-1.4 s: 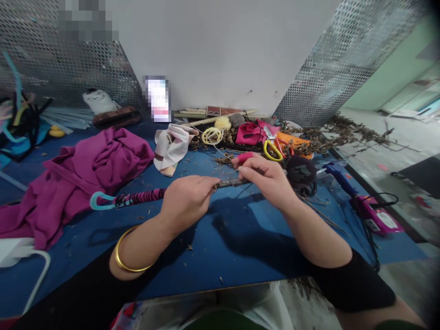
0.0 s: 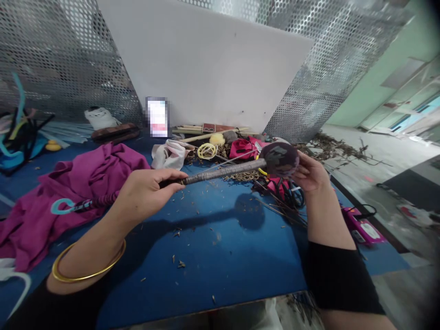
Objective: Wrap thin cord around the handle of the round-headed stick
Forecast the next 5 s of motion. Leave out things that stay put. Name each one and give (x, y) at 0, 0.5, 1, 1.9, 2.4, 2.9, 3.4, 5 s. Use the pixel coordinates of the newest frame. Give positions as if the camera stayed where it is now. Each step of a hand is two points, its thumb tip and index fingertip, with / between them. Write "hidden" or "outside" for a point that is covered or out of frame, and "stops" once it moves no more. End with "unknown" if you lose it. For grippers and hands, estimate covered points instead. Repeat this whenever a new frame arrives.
round-headed stick with blue loop: (190, 180) (205, 196) (208, 192) (218, 198) (217, 205) (221, 205) (221, 206) (187, 185)
thin grey cord: (230, 163) (235, 184) (236, 190) (249, 211) (229, 213) (232, 214) (221, 199) hidden
left hand: (181, 184)/(187, 179) (195, 199)/(201, 195) (201, 197)/(206, 192) (208, 202)/(214, 197) (209, 208)/(216, 208) (211, 209)/(216, 205) (213, 211)/(219, 208) (176, 191)/(183, 183)
right hand: (297, 152)/(294, 160) (277, 159)/(278, 162) (207, 211)/(206, 210) (207, 229)/(219, 243) (226, 196)/(221, 210) (224, 189)/(216, 195) (222, 194)/(214, 200) unknown

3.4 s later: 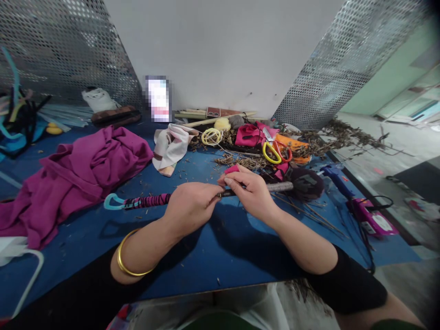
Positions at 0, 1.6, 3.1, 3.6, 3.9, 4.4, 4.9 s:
round-headed stick with blue loop: (225, 193) (190, 170) (101, 113) (129, 121) (180, 150) (197, 163) (209, 176)
thin grey cord: (226, 186) hidden hidden hidden (235, 154) (202, 182) (212, 203)
left hand: (217, 198)/(223, 195) (178, 176)/(186, 168) (94, 131)/(99, 122) (123, 139)/(128, 129) (171, 162)/(176, 152) (192, 173)/(194, 168) (204, 188)/(209, 180)

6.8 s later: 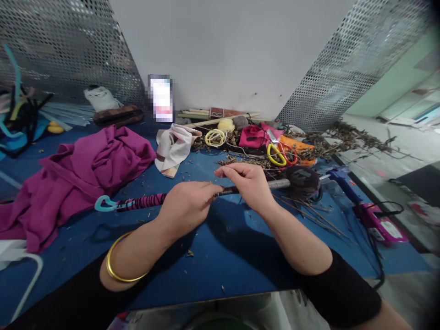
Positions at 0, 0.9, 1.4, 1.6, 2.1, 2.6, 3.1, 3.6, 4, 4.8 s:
round-headed stick with blue loop: (227, 191) (208, 172) (212, 177) (211, 173) (215, 174) (212, 172) (215, 174) (213, 174) (212, 172) (207, 167)
thin grey cord: (218, 180) (256, 154) (245, 178) (242, 187) (216, 185) (214, 192) (216, 190) (213, 190) (213, 184) (231, 180)
left hand: (210, 195)/(221, 192) (196, 179)/(203, 171) (201, 183)/(209, 178) (200, 180)/(208, 173) (202, 181)/(210, 172) (201, 179)/(209, 170) (200, 181)/(210, 172) (200, 181)/(208, 172) (199, 180)/(206, 170) (193, 174)/(200, 166)
right hand: (223, 170)/(216, 174) (311, 140)/(308, 145) unknown

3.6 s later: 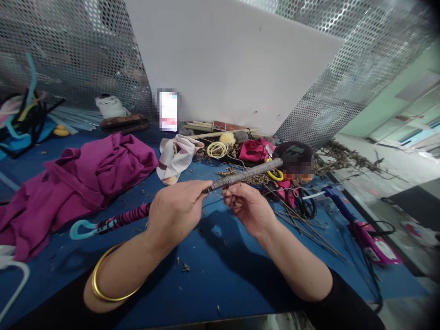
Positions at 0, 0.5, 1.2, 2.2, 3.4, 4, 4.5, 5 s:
round-headed stick with blue loop: (216, 185) (214, 183) (210, 179) (193, 164) (196, 168) (199, 171) (202, 176) (205, 180)
thin grey cord: (215, 202) (215, 196) (232, 192) (220, 182) (222, 188) (225, 194) (226, 203) (226, 206)
scissors with yellow and red handles: (275, 170) (275, 170) (275, 170) (275, 170) (317, 160) hidden hidden hidden
left hand: (203, 192)/(211, 184) (201, 191)/(209, 181) (196, 185)/(203, 176) (182, 170)/(189, 164) (185, 173)/(191, 167) (192, 180)/(197, 172) (198, 189)/(201, 179) (200, 193)/(204, 184)
right hand: (230, 192)/(229, 193) (230, 182)/(227, 190) (201, 271)/(205, 264) (284, 171)/(283, 172) (293, 152)/(293, 153) (266, 215)/(275, 187) (251, 214)/(261, 194) (253, 215)/(263, 195)

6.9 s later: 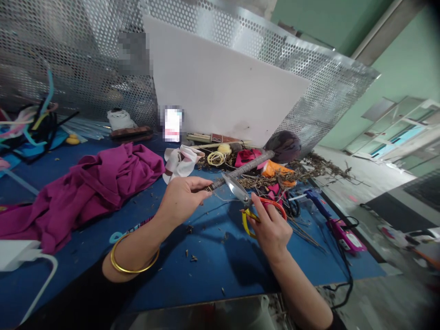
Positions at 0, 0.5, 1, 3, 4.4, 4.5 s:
round-headed stick with blue loop: (216, 185) (215, 183) (209, 177) (209, 180) (220, 194) (220, 195)
thin grey cord: (228, 201) (232, 199) (229, 192) (223, 194) (251, 205) (252, 204)
scissors with yellow and red handles: (248, 202) (266, 201) (259, 204) (278, 168) stops
left hand: (211, 194)/(215, 185) (210, 191)/(213, 182) (201, 186)/(207, 177) (202, 186)/(206, 178) (214, 199)/(216, 195) (213, 200)/(215, 196)
right hand: (248, 212)/(253, 194) (259, 209)/(268, 193) (255, 214)/(258, 197) unknown

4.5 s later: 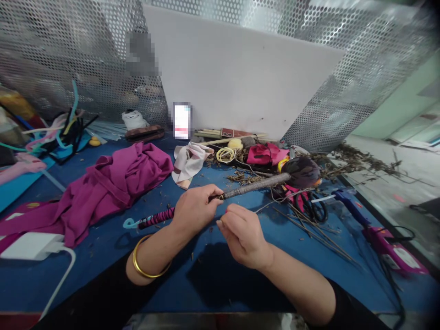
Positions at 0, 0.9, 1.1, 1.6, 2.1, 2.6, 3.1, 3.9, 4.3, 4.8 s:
round-headed stick with blue loop: (228, 194) (231, 201) (233, 201) (233, 202) (219, 184) (216, 186) (218, 183) (222, 188) (228, 192) (228, 193)
thin grey cord: (262, 208) (234, 194) (242, 212) (236, 196) (248, 175) (264, 171) (243, 204) (271, 204) (274, 208) (274, 208)
left hand: (219, 200)/(222, 196) (221, 205)/(225, 201) (221, 206)/(224, 203) (222, 205)/(229, 202) (209, 190)/(215, 183) (207, 190)/(213, 185) (209, 189)/(214, 183) (218, 195)/(221, 190) (218, 198)/(225, 191) (217, 199)/(224, 195)
right hand: (223, 222)/(228, 239) (241, 189)/(233, 198) (239, 187)/(232, 196) (238, 187)/(233, 198) (281, 167)/(277, 174) (320, 158)/(314, 165) (289, 165)/(289, 165) (226, 208)/(224, 217) (228, 212)/(226, 226) (230, 211)/(226, 225)

